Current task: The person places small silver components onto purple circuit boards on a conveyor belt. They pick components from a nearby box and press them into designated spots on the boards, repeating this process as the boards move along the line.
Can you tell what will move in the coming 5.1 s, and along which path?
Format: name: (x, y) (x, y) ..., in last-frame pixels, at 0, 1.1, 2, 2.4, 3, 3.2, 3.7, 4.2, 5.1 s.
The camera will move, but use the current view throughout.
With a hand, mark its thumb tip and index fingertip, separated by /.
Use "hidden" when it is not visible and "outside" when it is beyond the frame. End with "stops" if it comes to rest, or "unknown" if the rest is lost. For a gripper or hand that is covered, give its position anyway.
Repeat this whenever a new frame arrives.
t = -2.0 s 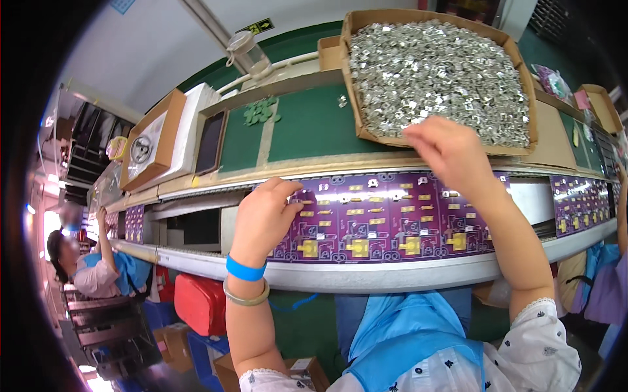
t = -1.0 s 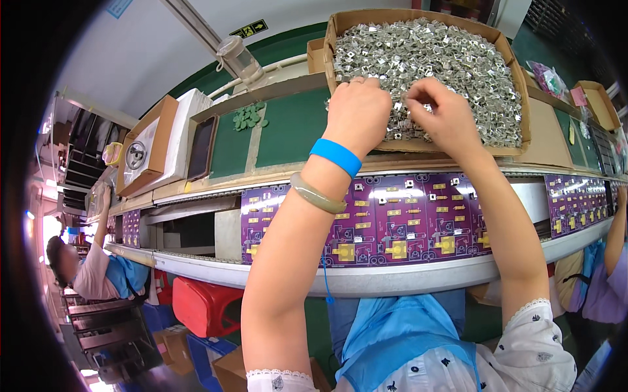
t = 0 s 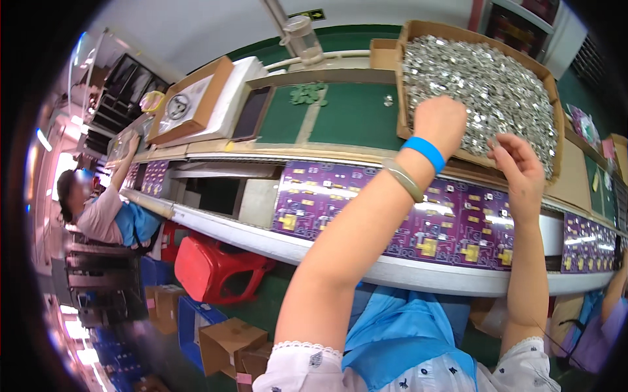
small silver metal clip: (492, 143) (368, 172) (358, 177) stops
small silver metal clip: hidden (342, 88) (315, 169) stops
small silver metal clip: hidden hidden hidden hidden hidden hidden hidden (434, 87) (443, 114)
left hand: (450, 121)/(452, 120) (348, 89)/(354, 81) (310, 172)/(316, 164) (313, 175)/(312, 170) (315, 176)/(311, 168) (314, 175)/(309, 168) (292, 170)/(290, 162) (268, 193)/(269, 191) (276, 196)/(278, 196)
right hand: (497, 150)/(496, 134) (374, 176)/(372, 169) (364, 179)/(362, 174) (363, 180)/(361, 173) (362, 181)/(360, 174) (361, 180)/(359, 178) (387, 130)/(389, 125) (432, 90)/(433, 81) (448, 118)/(444, 110)

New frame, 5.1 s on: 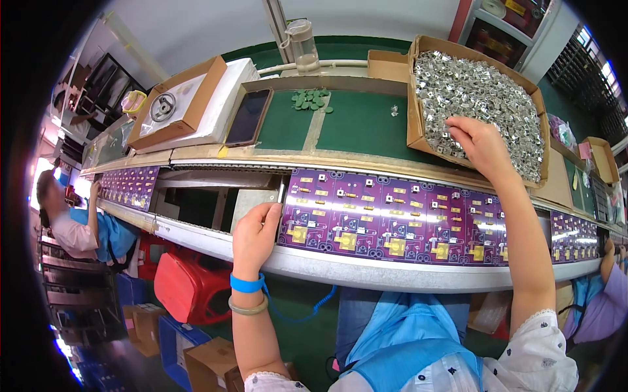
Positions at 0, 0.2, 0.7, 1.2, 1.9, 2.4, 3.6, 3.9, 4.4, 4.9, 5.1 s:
small silver metal clip: (448, 125) (452, 121) (374, 155) (306, 200) (329, 212) (282, 209) (297, 190) stops
left hand: (277, 206)/(277, 207) (279, 208)/(279, 207) (282, 209)/(282, 207) (306, 203)/(314, 192) (321, 217)/(332, 206) (285, 214)/(284, 197) (293, 193)/(291, 184) (294, 194)/(292, 185) (295, 194)/(293, 186) (289, 173)/(286, 167) (298, 137)/(296, 130)
right hand: (454, 130)/(448, 122) (458, 131)/(454, 122) (390, 165)/(381, 153) (325, 209)/(313, 198) (339, 230)/(332, 214) (439, 130)/(439, 115) (457, 140)/(458, 129) (456, 139)/(458, 129) (457, 139)/(458, 130) (465, 138)/(463, 120) (428, 122)/(421, 109)

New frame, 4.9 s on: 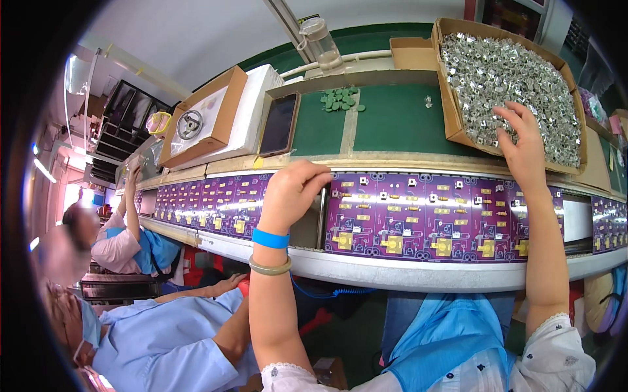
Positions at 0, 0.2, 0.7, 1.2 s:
small green disc component: (361, 108) (361, 108) (360, 112) (488, 178)
left hand: (328, 179)/(325, 173) (333, 140)/(330, 133) (353, 117)/(353, 111) (349, 124)/(341, 115)
right hand: (502, 125)/(499, 106) (464, 114)/(455, 100) (364, 118)/(365, 111) (481, 187)/(480, 171)

